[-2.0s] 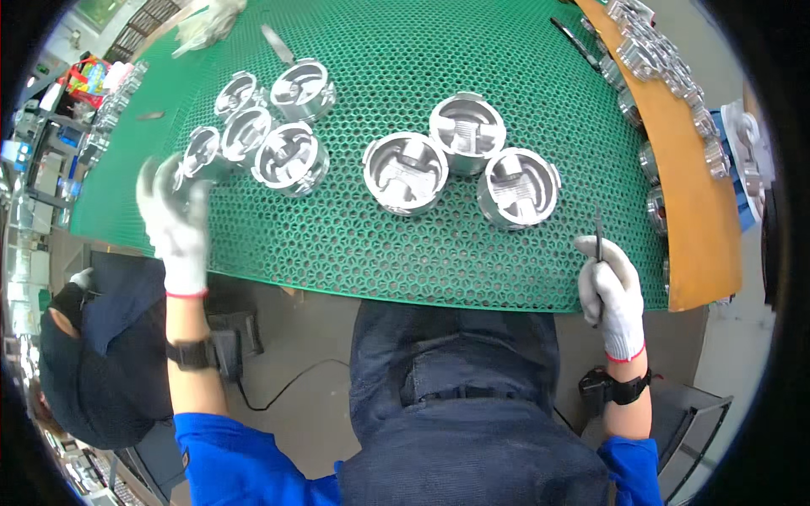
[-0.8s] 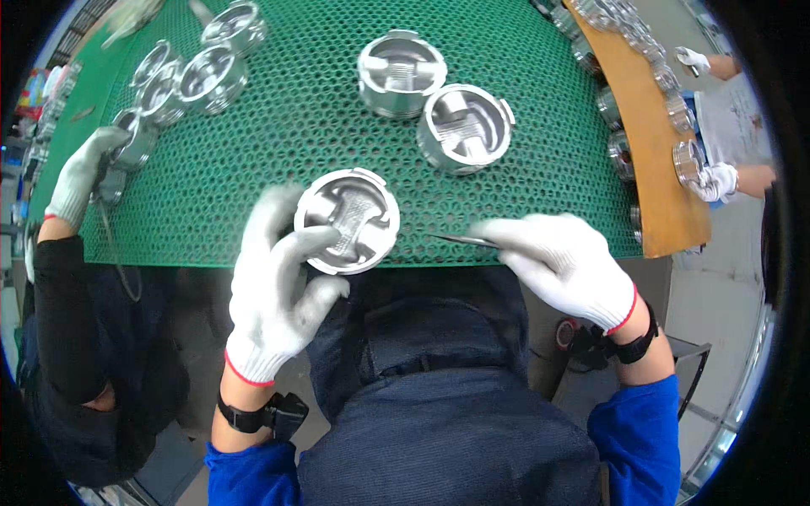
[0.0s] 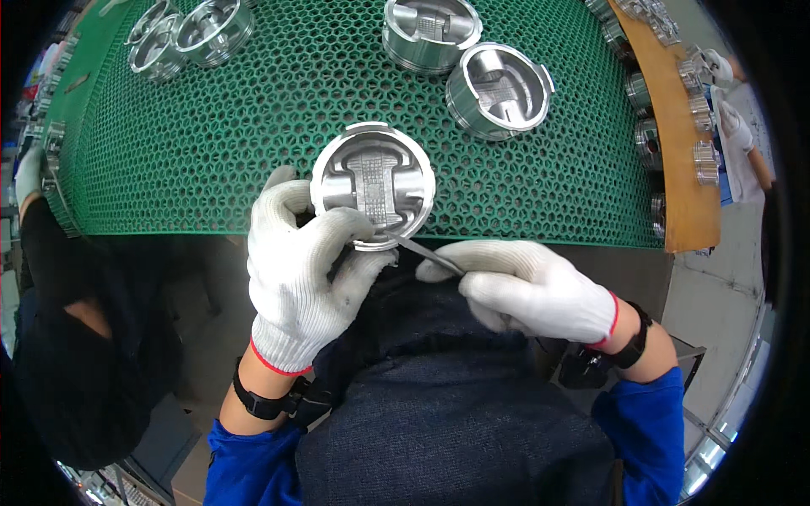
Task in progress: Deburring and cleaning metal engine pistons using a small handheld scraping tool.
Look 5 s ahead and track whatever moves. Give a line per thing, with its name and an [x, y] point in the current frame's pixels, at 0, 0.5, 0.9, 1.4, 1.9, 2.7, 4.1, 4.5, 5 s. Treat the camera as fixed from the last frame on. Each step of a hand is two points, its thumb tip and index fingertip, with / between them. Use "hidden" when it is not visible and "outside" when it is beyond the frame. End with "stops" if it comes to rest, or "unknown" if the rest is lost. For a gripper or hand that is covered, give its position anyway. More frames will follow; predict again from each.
thin metal scraping tool: [428, 254] [538, 203] [448, 249] [589, 155] [589, 161] [435, 251] hidden [534, 183] [518, 187]
silver metal piston: [373, 186] [380, 182] [390, 191] [120, 139] [96, 132] stops
silver metal piston: [497, 91] [497, 91] [497, 91] [497, 91] [443, 138] [390, 182] [272, 126] [141, 115] [141, 115]
silver metal piston: [430, 30] [430, 30] [430, 30] [430, 30] [430, 30] [430, 30] [430, 30] [430, 30] [384, 185]
left hand: [381, 255]/[366, 222] [369, 243]/[365, 201] [376, 255]/[370, 224] [147, 168]/[116, 138] [422, 197]/[436, 161] [388, 249]/[381, 214] [290, 189]/[272, 160] [316, 98]/[340, 23] [373, 253]/[375, 212]
right hand: [471, 301]/[430, 273] [571, 222]/[540, 182] [507, 264]/[477, 232] [596, 192]/[558, 167] [591, 195]/[560, 169] [478, 291]/[435, 264] [521, 272]/[472, 243] [544, 214]/[507, 188] [538, 216]/[499, 183]

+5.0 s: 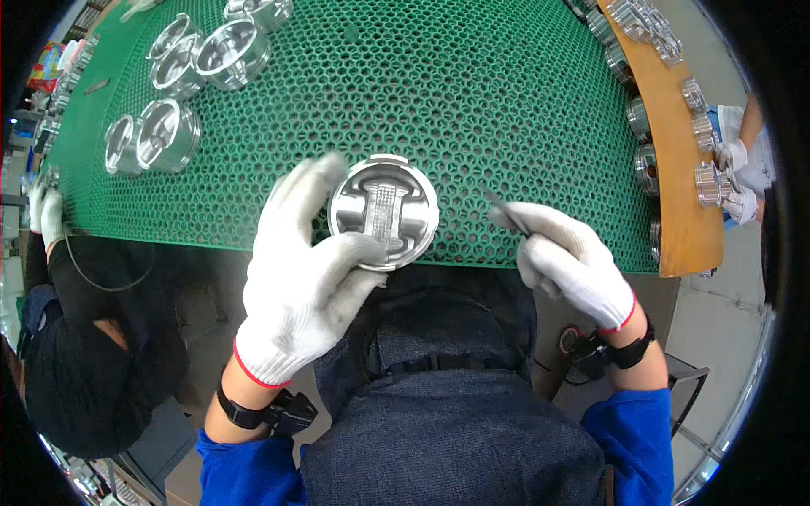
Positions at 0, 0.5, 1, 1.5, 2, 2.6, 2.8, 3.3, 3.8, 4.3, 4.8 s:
thin metal scraping tool: [510, 215] [433, 265] [564, 193] [472, 217] [380, 363] [725, 186] [713, 169] [674, 149] [526, 108] [489, 182] [460, 258]
silver metal piston: [383, 213] [377, 212] [384, 183] [392, 201] [391, 181] [211, 146] stops
silver metal piston: hidden hidden hidden hidden hidden [700, 183] [692, 177] [608, 142] [429, 170] [412, 200] [413, 209]
silver metal piston: hidden hidden hidden hidden hidden hidden hidden [627, 78] [389, 86] stops
left hand: [373, 274]/[375, 237] [376, 267]/[364, 243] [397, 253]/[364, 180] [383, 261]/[369, 230] [363, 234]/[355, 205] [193, 212]/[159, 181] [232, 234]/[206, 198] [336, 264]/[336, 224] [363, 220]/[392, 176] [392, 258]/[391, 226] [404, 264]/[395, 242]
right hand: [528, 243]/[493, 211] [487, 285]/[458, 255] [577, 237]/[540, 199] [513, 227]/[489, 201] [447, 361]/[395, 333] [716, 191]/[718, 179] [706, 173]/[703, 173] [637, 128]/[628, 94] [532, 152]/[502, 91] [542, 209]/[511, 182] [521, 268]/[494, 227]

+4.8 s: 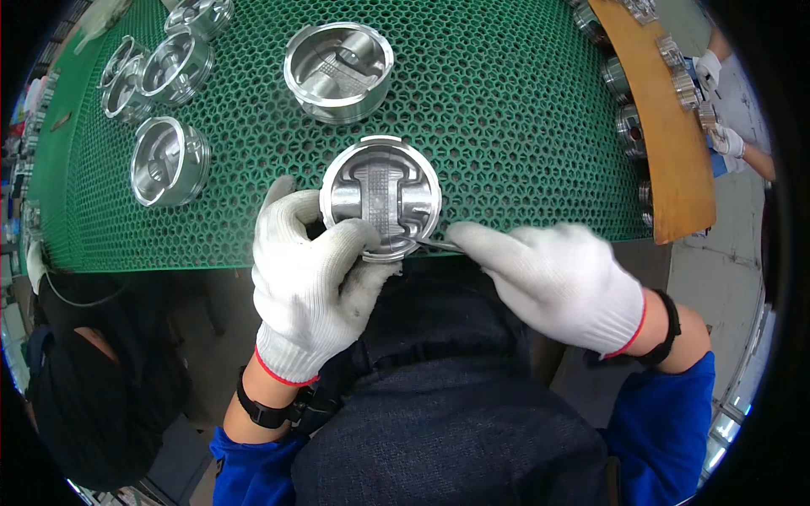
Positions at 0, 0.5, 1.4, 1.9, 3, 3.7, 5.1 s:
thin metal scraping tool: [439, 244] [522, 182] [548, 188] [559, 190] [431, 178] [408, 235] [407, 231]
silver metal piston: [380, 199] [388, 183] [363, 183] [172, 156] [126, 133] stops
silver metal piston: [338, 72] [338, 72] [338, 72] [338, 72] [347, 192] [356, 192] [356, 177]
left hand: [380, 257]/[367, 235] [384, 255]/[345, 187] [370, 246]/[352, 217] [185, 203]/[168, 189] [346, 258]/[326, 215] [373, 251]/[354, 228] [360, 237]/[346, 213]
right hand: [507, 248]/[472, 208] [548, 231]/[495, 200] [462, 312]/[412, 291] [573, 162]/[531, 138] [479, 188]/[442, 164] [457, 254]/[422, 229] [437, 254]/[402, 224]

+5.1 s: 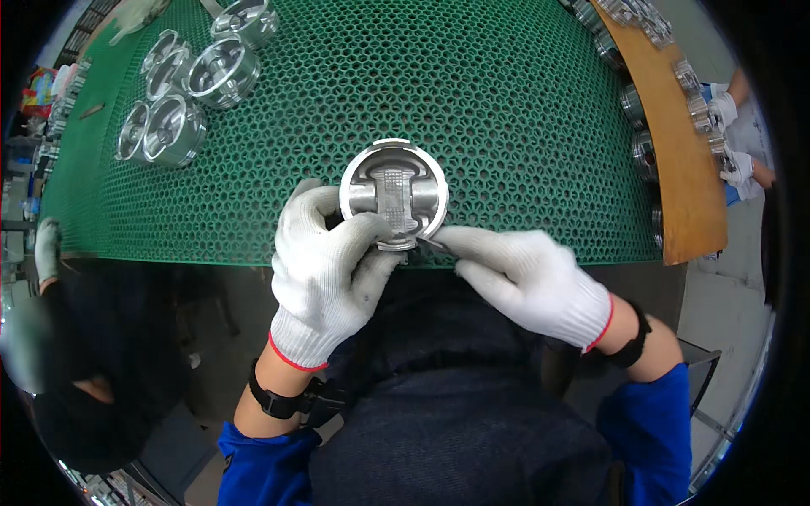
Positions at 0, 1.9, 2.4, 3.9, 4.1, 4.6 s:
thin metal scraping tool: [437, 247] hidden hidden [454, 263] [459, 236] [467, 180]
silver metal piston: [394, 195] [141, 170] stops
silver metal piston: hidden [696, 152] [642, 115] [410, 211] [413, 212] [402, 206]
left hand: [393, 250]/[382, 227] [298, 195]/[289, 162] [328, 197]/[317, 159] [417, 268]/[406, 242] [393, 267]/[381, 216] [399, 260]/[388, 229]
right hand: [462, 269]/[432, 241] [705, 135]/[702, 123] [645, 157]/[628, 125] [481, 285]/[442, 256] [531, 271]/[484, 234] [513, 212]/[486, 190]

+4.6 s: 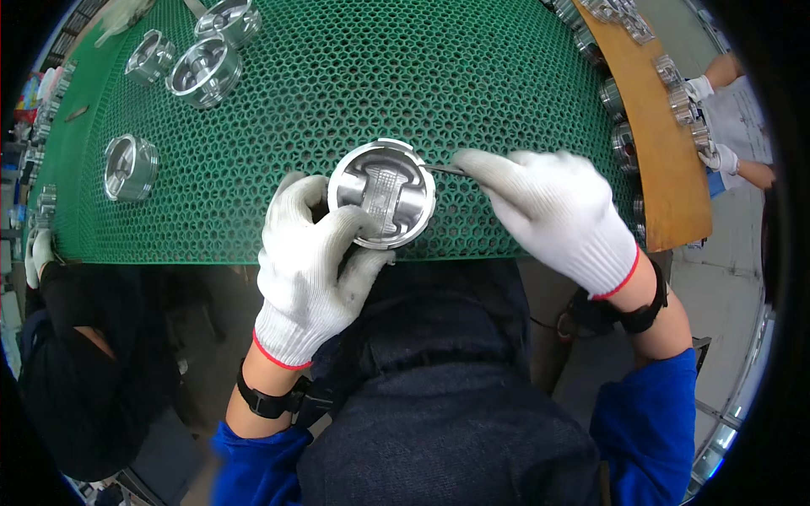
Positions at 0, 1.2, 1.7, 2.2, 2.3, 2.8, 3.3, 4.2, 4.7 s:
thin metal scraping tool: [445, 170] [476, 283] [720, 177] [660, 36] [672, 58] [656, 54] [637, 20] [587, 26] [398, 115]
silver metal piston: [381, 195] [165, 159] stops
silver metal piston: hidden hidden hidden hidden hidden hidden hidden [537, 1] [307, 132]
silver metal piston: hidden hidden hidden hidden hidden [662, 100] [645, 72] [585, 76] [390, 178]
silver metal piston: hidden hidden hidden hidden hidden hidden hidden [592, 0] [375, 70]
left hand: [379, 251]/[367, 220] [267, 296]/[247, 286] [302, 344]/[310, 343] [312, 351]/[327, 353] [317, 348]/[332, 351] [325, 336]/[339, 339] [345, 309]/[357, 313] [338, 338]/[348, 339] [313, 341]/[326, 343]
right hand: [492, 200]/[464, 179] [492, 303]/[470, 274] [715, 203]/[712, 160] [661, 56]/[654, 45] [673, 70]/[668, 59] [657, 73]/[653, 57] [635, 37]/[631, 35] [595, 50]/[568, 11] [446, 127]/[388, 96]

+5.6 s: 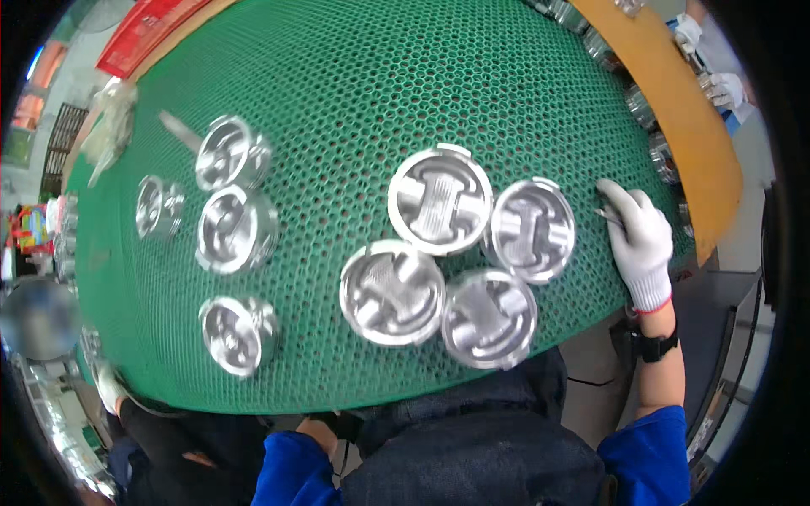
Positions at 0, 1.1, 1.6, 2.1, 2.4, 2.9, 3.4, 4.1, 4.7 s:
thin metal scraping tool: [609, 215] [602, 199] [607, 200] [591, 282] [546, 317] [465, 366] [444, 456] [501, 367] [537, 284]
silver metal piston: [238, 335] [197, 322] [166, 358] [166, 358] [166, 358] hidden hidden hidden hidden
silver metal piston: [235, 229] [165, 253] [137, 298] [137, 298] [137, 298] [137, 298] hidden hidden hidden
silver metal piston: [392, 292] [392, 292] [396, 288] [285, 250] stops
silver metal piston: [489, 319] [489, 319] [489, 319] [486, 312] [404, 362] [401, 358] [397, 355] [385, 337] [161, 323]
left hand: [211, 378]/[207, 381] [175, 305]/[181, 285] [373, 343]/[397, 303] [464, 361]/[490, 331] [389, 395]/[394, 381] [406, 394]/[393, 382] [395, 396]/[382, 371] [397, 377]/[381, 362] [189, 333]/[148, 314]
right hand: [617, 217]/[606, 185] [605, 206]/[599, 176] [603, 215]/[604, 182] [609, 308]/[575, 265] [575, 343]/[534, 307] [508, 358]/[472, 348] [481, 440]/[441, 420] [495, 335]/[462, 320] [546, 311]/[512, 281]

